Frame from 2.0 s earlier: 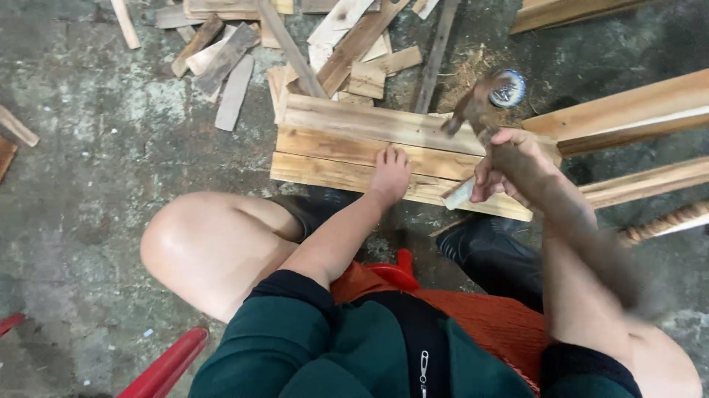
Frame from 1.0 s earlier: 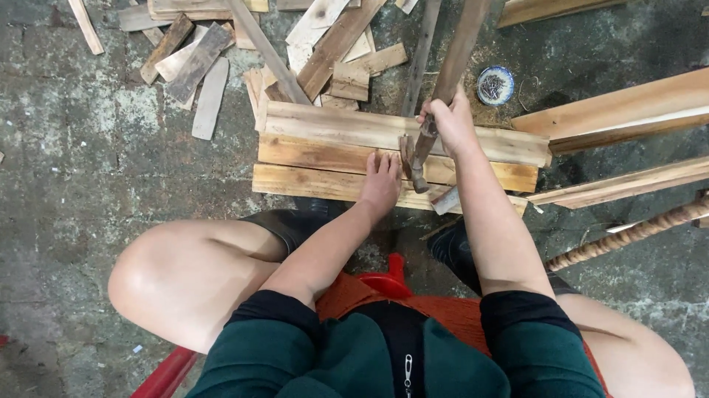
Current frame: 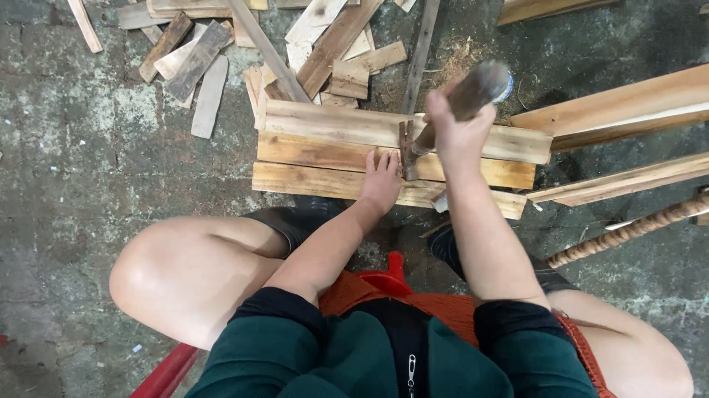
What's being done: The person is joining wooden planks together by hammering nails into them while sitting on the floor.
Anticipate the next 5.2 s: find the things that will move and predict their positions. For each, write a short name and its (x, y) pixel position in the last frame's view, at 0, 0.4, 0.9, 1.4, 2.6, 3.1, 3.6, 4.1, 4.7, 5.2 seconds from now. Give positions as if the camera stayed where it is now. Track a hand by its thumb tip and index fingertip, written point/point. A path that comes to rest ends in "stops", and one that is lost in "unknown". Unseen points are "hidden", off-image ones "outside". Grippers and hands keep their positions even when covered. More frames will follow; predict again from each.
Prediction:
claw hammer with wooden handle: (449, 116) (465, 127) (480, 134) (472, 129) (449, 127) (403, 192) (390, 229) (408, 254) stops
left hand: (396, 179)/(398, 165) (392, 168)/(393, 165) (266, 121)/(263, 120) (266, 115)/(264, 115) (265, 121)/(267, 119) (256, 116)/(261, 113) (270, 120)/(272, 104) (263, 130)/(261, 107) stops
right hand: (432, 91)/(440, 95) (459, 98)/(467, 98) (490, 102)/(502, 110) (480, 97)/(491, 103) (436, 60)/(441, 61) (387, 201)/(402, 193) (378, 235)/(388, 221) (449, 191)/(445, 200) (539, 179)/(543, 172) (536, 182)/(542, 173)

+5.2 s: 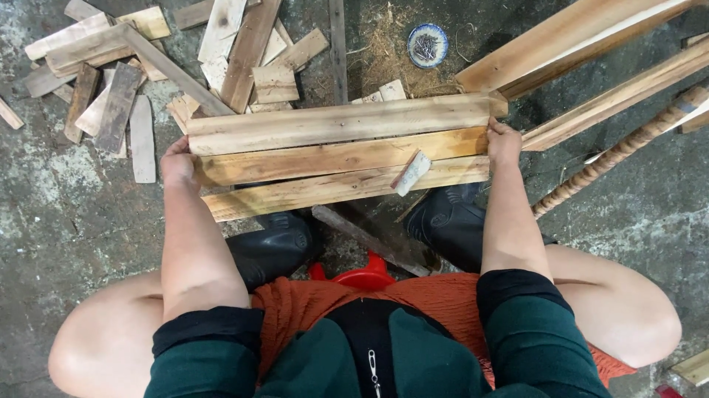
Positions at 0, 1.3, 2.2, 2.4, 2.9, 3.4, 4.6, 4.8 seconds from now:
claw hammer with wooden handle: (371, 241) (371, 241) (371, 241) (371, 241) (371, 241) (370, 254) (391, 199) (396, 195)
panel of three wooden planks with crossbar: (343, 157) (351, 153) (351, 151) (348, 153) (352, 148) (351, 146) (352, 140) (354, 141)
left hand: (197, 163)/(188, 136) (206, 152)/(194, 133) (202, 150)/(198, 147) (200, 152)/(198, 147) (203, 145)/(198, 141) (206, 144)/(202, 140) (206, 139)/(202, 134) (205, 138)/(201, 133)
right hand: (486, 131)/(489, 120) (488, 133)/(491, 119) (486, 129)/(490, 117) (483, 131)/(489, 117) (364, 201)/(369, 196) (362, 280)/(371, 258) (423, 243)/(408, 193) (390, 216)/(398, 184)

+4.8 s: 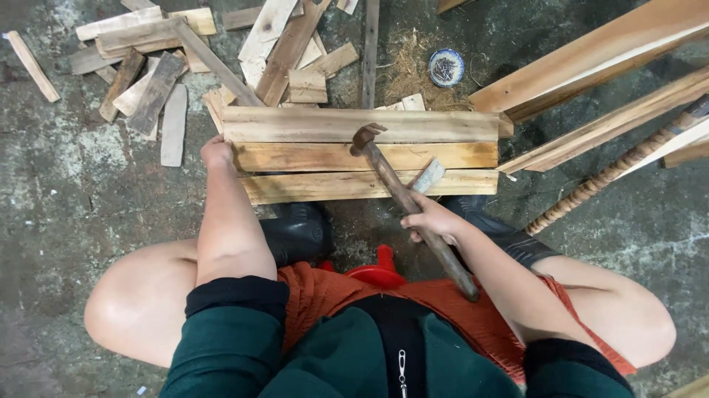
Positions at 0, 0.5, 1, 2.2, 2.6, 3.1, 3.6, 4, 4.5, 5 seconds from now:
claw hammer with wooden handle: (408, 203) (405, 171) (402, 170) (410, 166) (403, 159) (400, 164) (396, 163) (392, 161) (391, 161) (403, 171)
right hand: (402, 222)/(410, 195) (398, 198)/(412, 192) (397, 199)/(406, 195) (400, 192)/(411, 184) (394, 190)/(404, 180) (393, 190)/(404, 185) (389, 183)/(398, 179) (383, 177)/(393, 172) (381, 178)/(390, 174) (395, 195)/(408, 188)

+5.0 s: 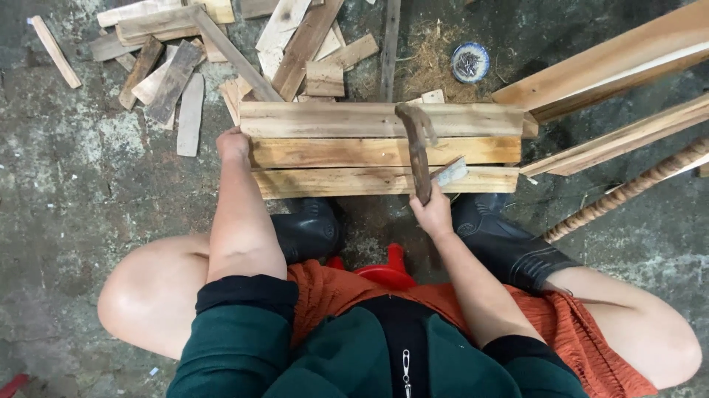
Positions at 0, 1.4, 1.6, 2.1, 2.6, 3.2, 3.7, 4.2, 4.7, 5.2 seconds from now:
claw hammer with wooden handle: (420, 168) (407, 168) (417, 162) (420, 175) (424, 176) (425, 174) (424, 176) (420, 176) (462, 175) (497, 194)
left hand: (250, 136)/(245, 128) (249, 140)/(246, 132) (245, 138)/(247, 132) (243, 120)/(228, 122) (244, 137)/(242, 134) (243, 139)/(241, 135) (250, 134)/(245, 133) (247, 132)/(240, 131) stops
right hand: (411, 194)/(424, 187) (402, 195)/(412, 188) (408, 192)/(416, 191) (410, 197)/(417, 196) (413, 198)/(421, 200) (414, 198)/(423, 200) (413, 199)/(422, 197) (409, 198)/(418, 197) (445, 180)/(454, 184) (495, 179)/(492, 187)

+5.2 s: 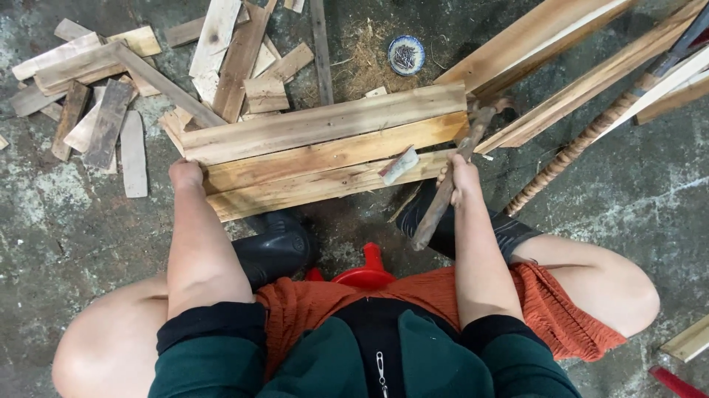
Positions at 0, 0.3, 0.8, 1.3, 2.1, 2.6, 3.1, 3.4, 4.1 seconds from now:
claw hammer with wooden handle: (456, 168) (455, 170) (454, 172) (453, 172) (446, 158) (362, 173) (368, 167) (374, 157) (385, 153)
left hand: (195, 158)/(192, 155) (196, 159)/(194, 156) (198, 159)/(195, 151) (198, 158)/(198, 149) (202, 155)/(195, 147) stops
right hand: (451, 154)/(450, 162) (449, 158)/(449, 165) (441, 166)/(443, 173) (442, 166)/(443, 173) (418, 173)/(425, 168) (367, 206)/(379, 198) (371, 197)/(383, 184) (369, 190)/(385, 177) (378, 185)/(387, 184)

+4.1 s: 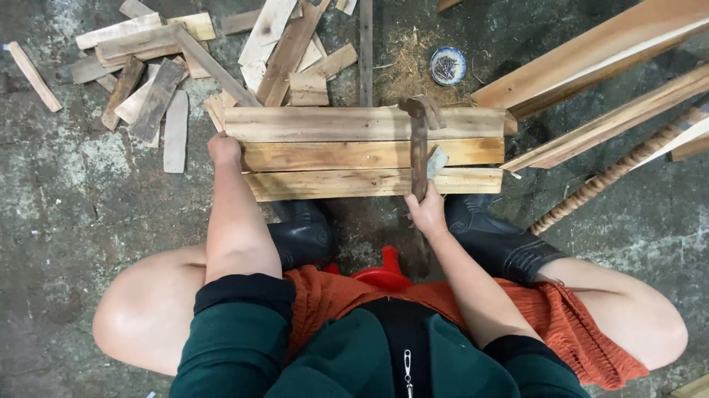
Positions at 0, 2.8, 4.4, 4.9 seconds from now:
claw hammer with wooden handle: (419, 164) (624, 296) hidden hidden
panel of three wooden planks with crossbar: (371, 155) (354, 159) (405, 77) (389, 99)
small whitish block: (436, 161) (443, 153) hidden (431, 15)
left hand: (232, 139)/(230, 131) (355, 118)/(351, 103) (358, 23)/(345, 21) (349, 89)/(333, 105)
right hand: (407, 194)/(417, 194) (649, 324)/(671, 314) unknown

